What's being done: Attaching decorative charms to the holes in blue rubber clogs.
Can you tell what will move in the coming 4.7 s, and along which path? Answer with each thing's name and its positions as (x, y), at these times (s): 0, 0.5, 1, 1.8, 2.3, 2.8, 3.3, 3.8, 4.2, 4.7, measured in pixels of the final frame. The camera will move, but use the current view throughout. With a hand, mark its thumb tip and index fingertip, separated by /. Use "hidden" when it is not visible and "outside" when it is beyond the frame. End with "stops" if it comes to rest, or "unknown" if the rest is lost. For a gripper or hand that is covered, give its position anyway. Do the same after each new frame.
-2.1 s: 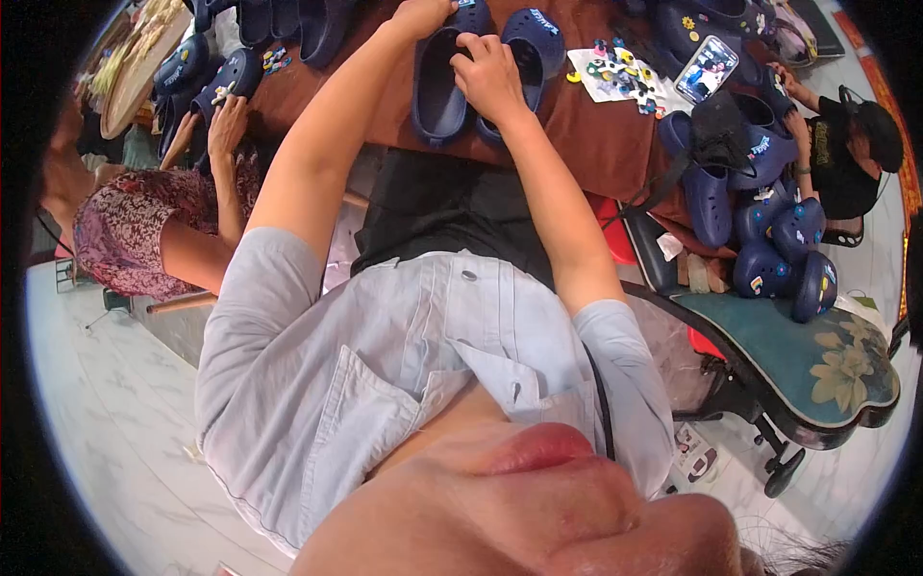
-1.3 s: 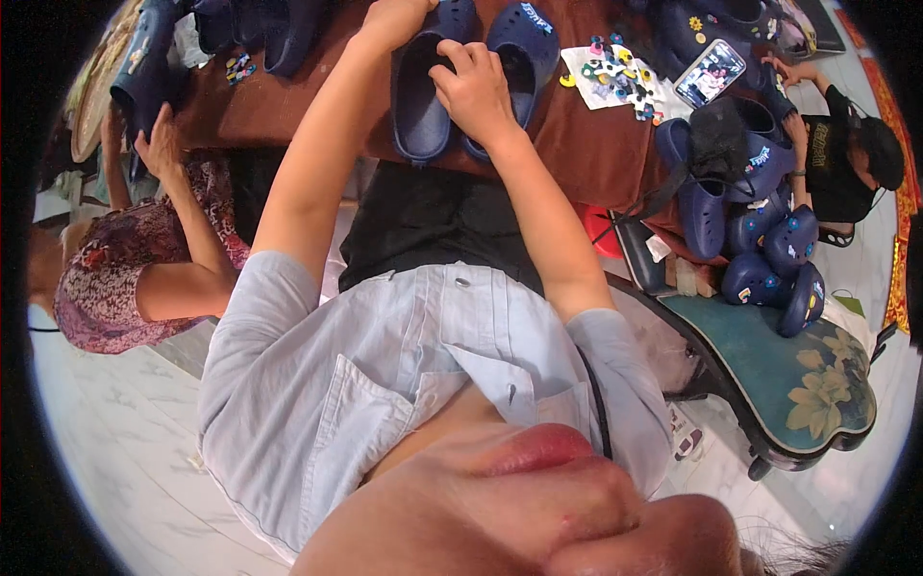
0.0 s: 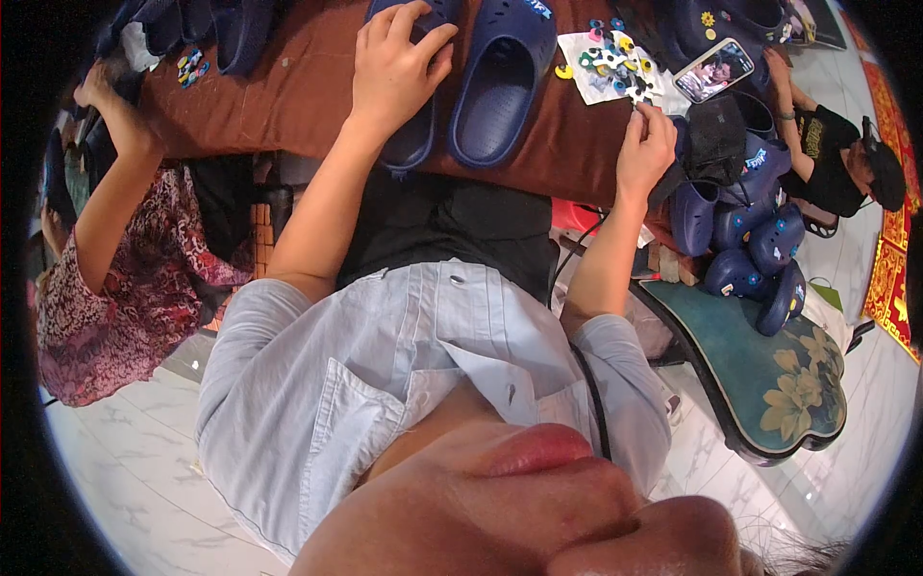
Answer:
white figure charm: (642, 89) (642, 89) (641, 87) (574, 43) (552, 41) (544, 37) (538, 38) (531, 36) (527, 36) (536, 34)
left hand: (447, 48)/(460, 27) (449, 47)/(462, 27) (447, 48)/(460, 29) (449, 48)/(459, 28) (452, 50)/(462, 31) (447, 51)/(457, 30) (472, 63)/(465, 36) (475, 74)/(463, 43) stops
right hand: (636, 116)/(638, 106) (680, 117)/(685, 108) (636, 101)/(649, 91) (591, 40)/(587, 33) (558, 40)/(562, 34) (554, 54)/(554, 44) (554, 70)/(547, 42) (548, 67)/(539, 39) (543, 57)/(537, 39) (546, 56)/(549, 36)

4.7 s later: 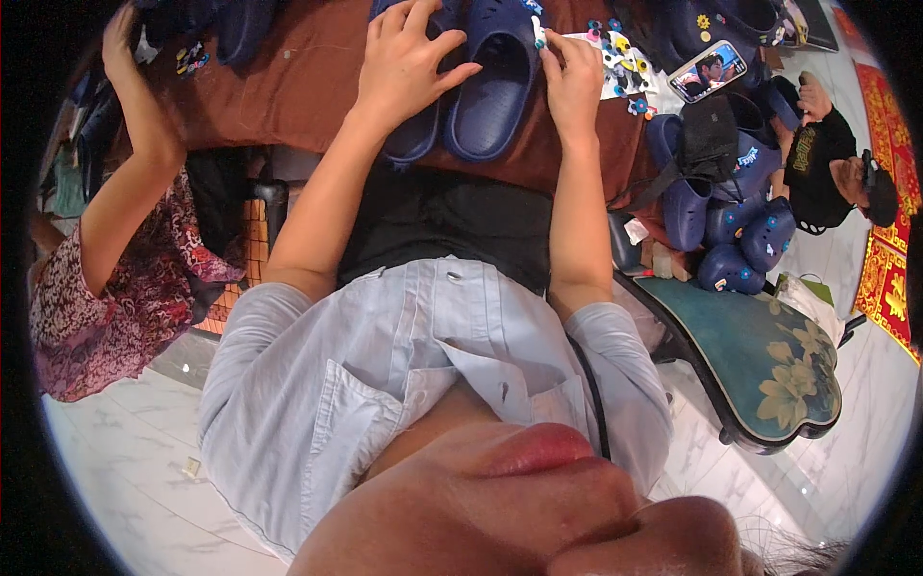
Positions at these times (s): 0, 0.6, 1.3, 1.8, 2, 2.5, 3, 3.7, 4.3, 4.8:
white figure charm: (538, 32) (521, 33) outside outside outside (402, 2) (400, 2) outside (383, 8) (380, 10)
left hand: (476, 66)/(466, 36) (478, 48)/(482, 10) (374, 4)/outside (383, 7)/outside (387, 9)/(382, 1) (379, 15)/(383, 5) (375, 18)/(386, 6) (373, 16)/(383, 5) (394, 9)/outside (477, 75)/(495, 37)
right hand: (546, 54)/(550, 35) (533, 50)/(539, 36) (462, 57)/(462, 38) (461, 59)/(460, 42) (457, 61)/(457, 43) (453, 65)/(451, 49) (453, 66)/(448, 51) (455, 63)/(452, 45) (590, 69)/(592, 56) (556, 76)/(566, 68)

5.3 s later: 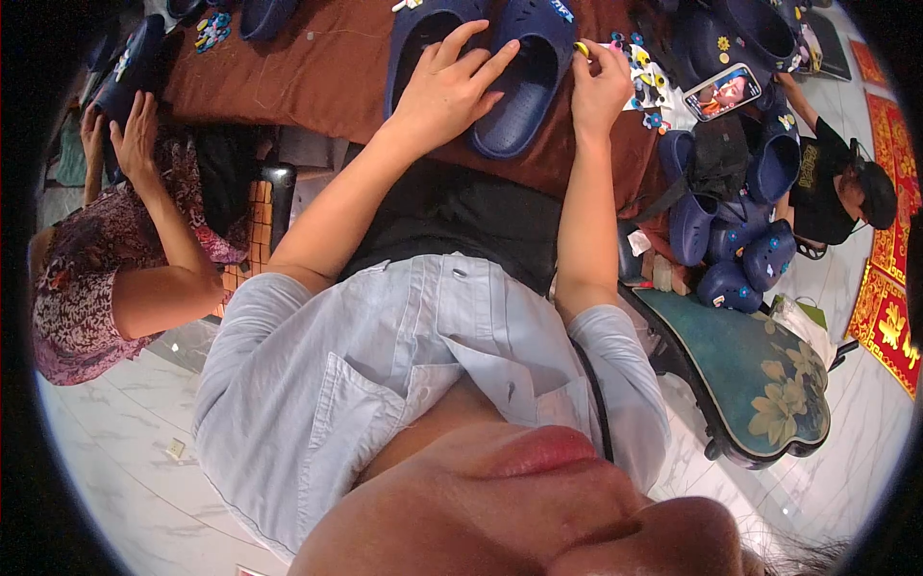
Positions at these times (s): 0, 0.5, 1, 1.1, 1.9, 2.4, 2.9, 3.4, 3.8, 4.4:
yellow crescent charm: (581, 49) (571, 47) (562, 46) (560, 47) (564, 45) (566, 47) (554, 51) (560, 49) (567, 50) (559, 47)
right hand: (579, 55)/(584, 45) (574, 58)/(572, 40) (568, 52)/(566, 47) (568, 54)/(565, 48) (568, 53)/(569, 40) (569, 55)/(574, 49) (566, 67)/(562, 61) (567, 82)/(565, 51) (577, 83)/(572, 54) (562, 69)/(557, 55)

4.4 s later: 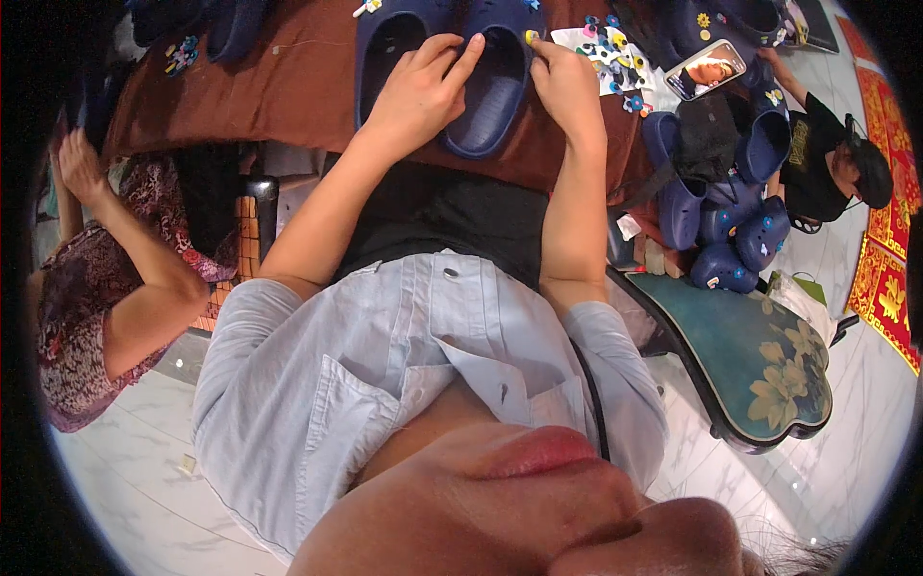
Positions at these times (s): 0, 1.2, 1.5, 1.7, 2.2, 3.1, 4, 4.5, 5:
green charm: hidden hidden (591, 51) (535, 59) (482, 59) outside hidden hidden (490, 1)
left hand: (451, 91)/(485, 39) (455, 88)/(486, 38) (463, 94)/(490, 48) (478, 88)/(505, 47) (467, 70)/(480, 46) outside outside (466, 3)/(478, 6) (476, 4)/(482, 5)
right hand: (536, 58)/(531, 44) (578, 63)/(588, 55) (590, 58)/(601, 56) (540, 65)/(555, 62) (494, 64)/(497, 59) (508, 78)/(529, 38) stops

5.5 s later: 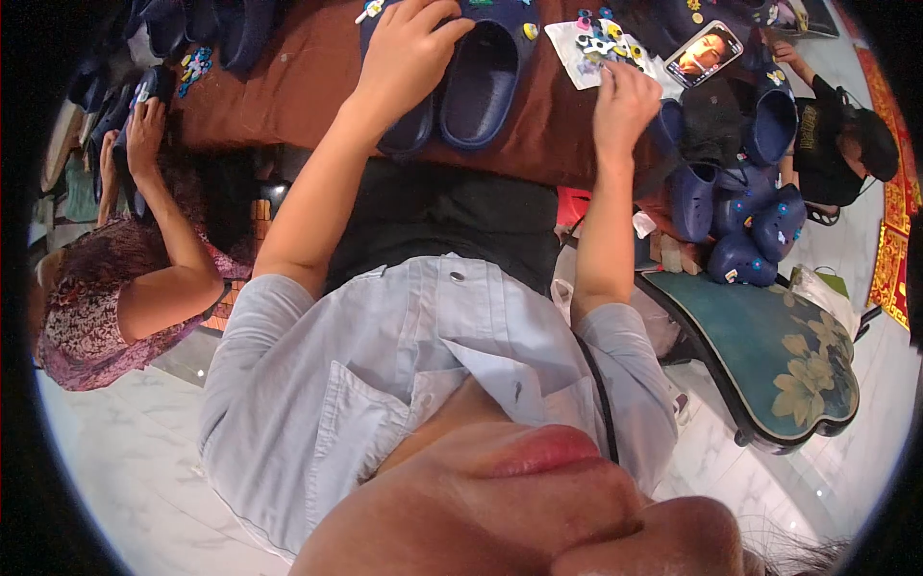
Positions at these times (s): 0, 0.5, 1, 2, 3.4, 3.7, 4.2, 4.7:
small light blue charm: hidden (623, 82) (481, 92) (485, 69) hidden hidden hidden hidden
left hand: (462, 35)/(474, 22) (398, 66)/(414, 49) (473, 101)/(474, 81) (463, 42)/(430, 31) (434, 47)/(424, 22) (442, 49)/(430, 27) (434, 50)/(434, 40) (432, 45)/(425, 32)
right hand: (603, 75)/(607, 68) (616, 90)/(622, 78) (489, 93)/(491, 77) (492, 81)/(497, 69) outside outside outside outside

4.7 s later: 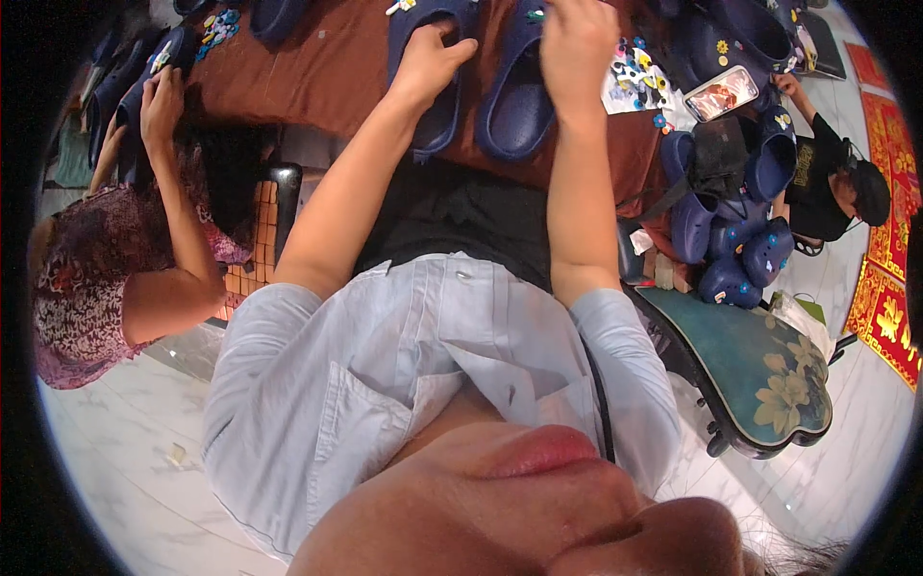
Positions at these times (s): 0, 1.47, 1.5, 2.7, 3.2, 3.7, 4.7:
small blue flower charm: hidden (603, 75) (598, 71) (482, 0) stops
left hand: (476, 46)/(467, 31) (470, 42)/(446, 42) (471, 41)/(446, 39) (498, 52)/(474, 43) (500, 56)/(478, 44) (491, 51)/(467, 41) (477, 49)/(457, 34)
right hand: (564, 11)/outside (608, 84)/(616, 79) (598, 78)/(607, 72) outside outside (667, 86)/(669, 79) (631, 99)/(640, 97)

